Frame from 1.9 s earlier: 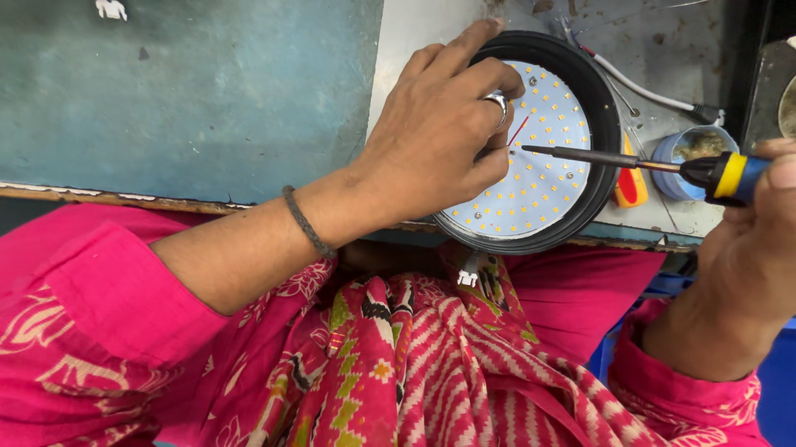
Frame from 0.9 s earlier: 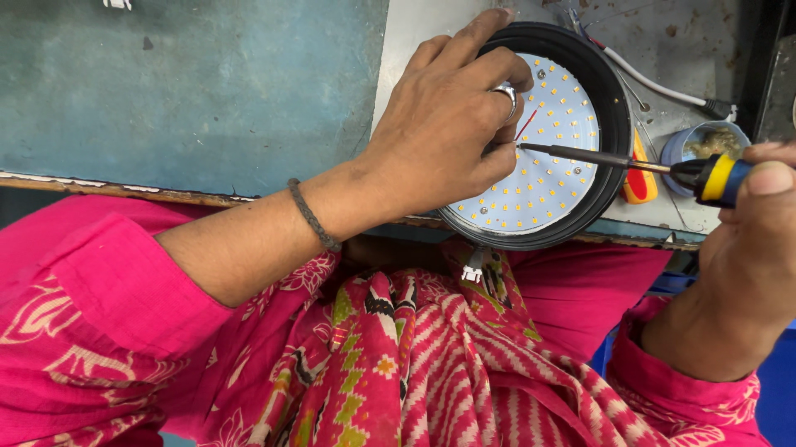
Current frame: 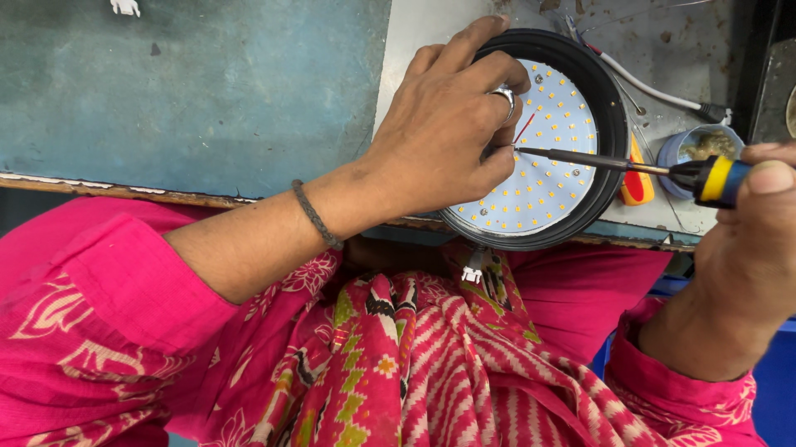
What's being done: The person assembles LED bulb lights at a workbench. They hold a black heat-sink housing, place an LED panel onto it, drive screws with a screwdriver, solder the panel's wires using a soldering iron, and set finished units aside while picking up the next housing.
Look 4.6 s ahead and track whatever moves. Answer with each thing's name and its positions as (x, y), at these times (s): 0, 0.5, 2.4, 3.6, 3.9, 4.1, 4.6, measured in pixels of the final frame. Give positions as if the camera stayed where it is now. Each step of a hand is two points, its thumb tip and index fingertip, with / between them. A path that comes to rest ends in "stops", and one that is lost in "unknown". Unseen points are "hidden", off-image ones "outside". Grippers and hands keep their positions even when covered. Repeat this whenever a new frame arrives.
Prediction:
round black housing with LED panel: (529, 140) (529, 140) hidden (473, 148) stops
yellow and blue soldering iron: (694, 178) (693, 173) (723, 158) (628, 156) (624, 163) (623, 164) outside
right hand: (771, 181)/(751, 175) (769, 178)/(747, 176) (711, 222)/(726, 204) (522, 226)/(607, 194) (507, 246)/(604, 203) (504, 249)/(604, 207) (622, 205)/(788, 203)

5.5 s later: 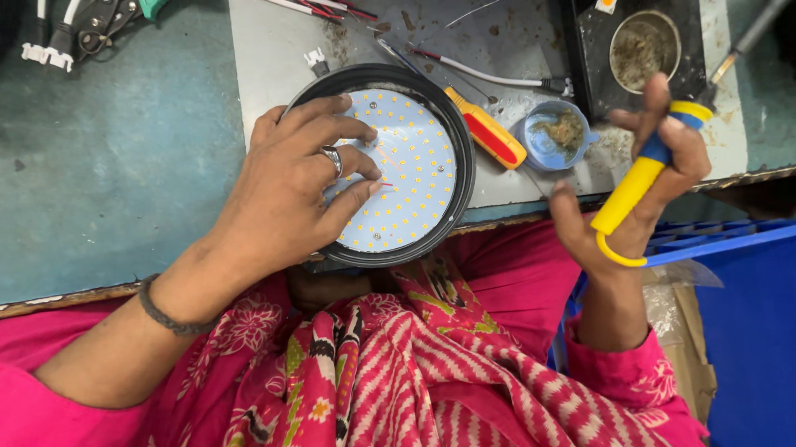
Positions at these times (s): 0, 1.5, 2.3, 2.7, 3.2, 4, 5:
round black housing with LED panel: (378, 165) (395, 167) (404, 174) stops
yellow and blue soldering iron: (696, 107) (676, 262) (545, 92) (534, 96) (531, 107) (534, 112) (696, 180)
small blue flux cup: (555, 135) (584, 186) (422, 182) (416, 185) (412, 192) (411, 199) (588, 147)
left hand: (370, 188)/(367, 179) (385, 188)/(378, 184) (399, 194)/(387, 185) (397, 195)/(386, 189) (396, 196)/(385, 186) (392, 194)/(382, 184) (386, 189)/(375, 193)
right hand: (551, 171)/(659, 130) (552, 212)/(635, 152) (438, 207)/(512, 162) (430, 211)/(501, 162) (426, 215)/(497, 171) (427, 221)/(498, 178) (568, 176)/(723, 143)

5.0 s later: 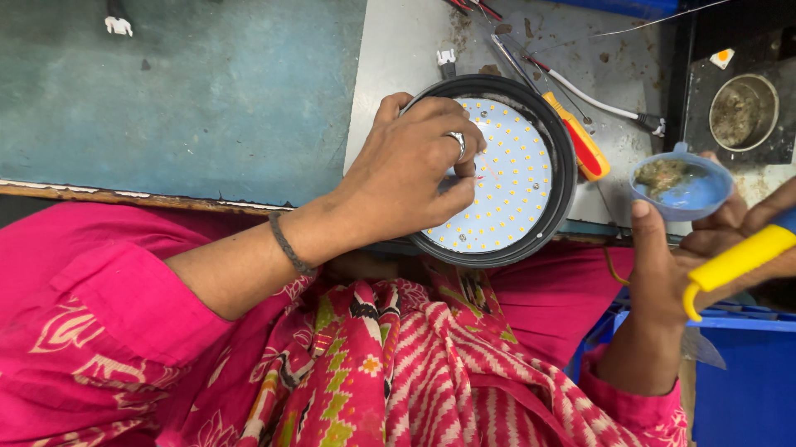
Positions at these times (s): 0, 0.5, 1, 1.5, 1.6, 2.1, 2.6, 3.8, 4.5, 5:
yellow and blue soldering iron: (765, 246) (759, 284) (737, 232) (656, 200) (656, 202) (683, 199) (700, 185) (645, 189) (628, 190) (793, 263)
small blue flux cup: (680, 186) (653, 199) stops
right hand: (631, 213)/outside (680, 241)/(765, 224) outside/(745, 243) (724, 204)/(699, 197) (725, 203)/(701, 198) (747, 208)/(724, 204) (794, 194)/(741, 180) (702, 189)/(688, 181) (705, 189)/(681, 181) outside

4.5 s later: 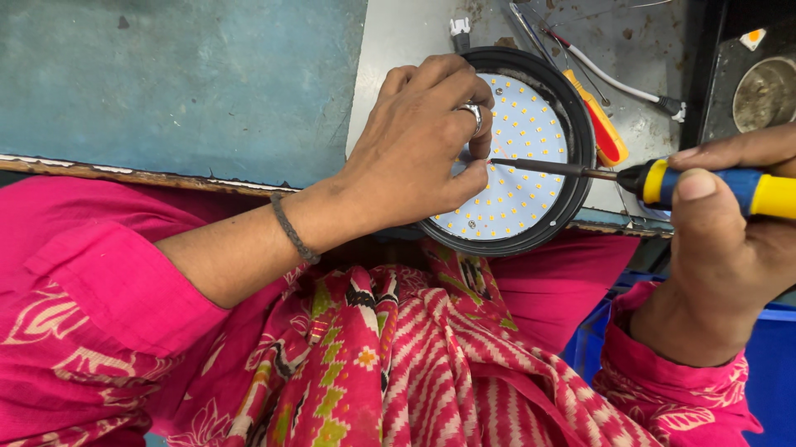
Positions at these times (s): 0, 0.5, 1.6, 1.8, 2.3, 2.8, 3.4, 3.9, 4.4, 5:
round black housing with LED panel: (496, 153) (489, 155) (481, 161) (482, 160) (483, 159) (483, 160) (484, 161) (483, 159) (422, 166) (479, 152)
yellow and blue soldering iron: (642, 180) (789, 256) (733, 227) (730, 225) (785, 271) (761, 218) (779, 197) (774, 201) (679, 208) (673, 178)
left hand: (474, 165)/(463, 160) (471, 166)/(462, 157) (462, 169)/(455, 161) (462, 172)/(456, 162) (464, 172)/(459, 159) (462, 172)/(459, 162) (465, 172)/(459, 160) (465, 172)/(459, 160) (416, 170)/(421, 158) (454, 162)/(450, 150)
right hand: (724, 181)/(699, 172) outside outside/(789, 229) outside/(789, 225) outside outside outside outside (732, 233)/(719, 213) (675, 170)/(671, 167)

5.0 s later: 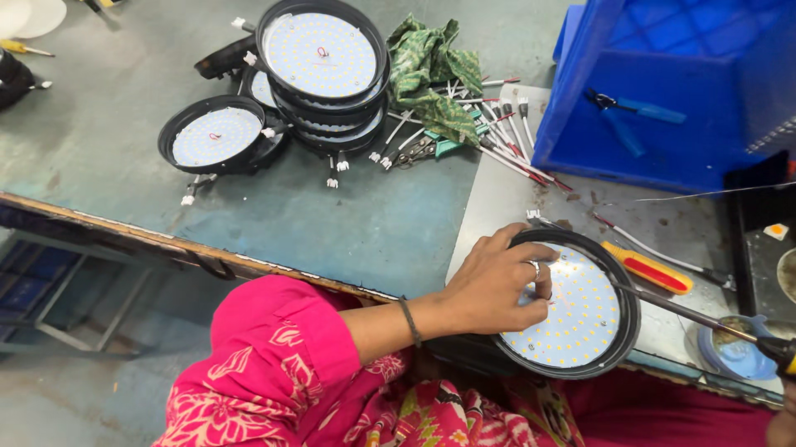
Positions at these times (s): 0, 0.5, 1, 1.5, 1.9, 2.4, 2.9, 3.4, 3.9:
yellow and blue soldering iron: (777, 351) (738, 335) (735, 372) (700, 355) (720, 358) (703, 352) (712, 355) (701, 354) (723, 361)
right hand: (773, 342)/(773, 340) (766, 361)/(770, 363) (779, 376)/(786, 378) (752, 352)/(762, 360) (776, 360)/(776, 359) (754, 349)/(764, 356) (767, 352)/(775, 355) (763, 355)/(773, 357) (786, 372)/(786, 374)

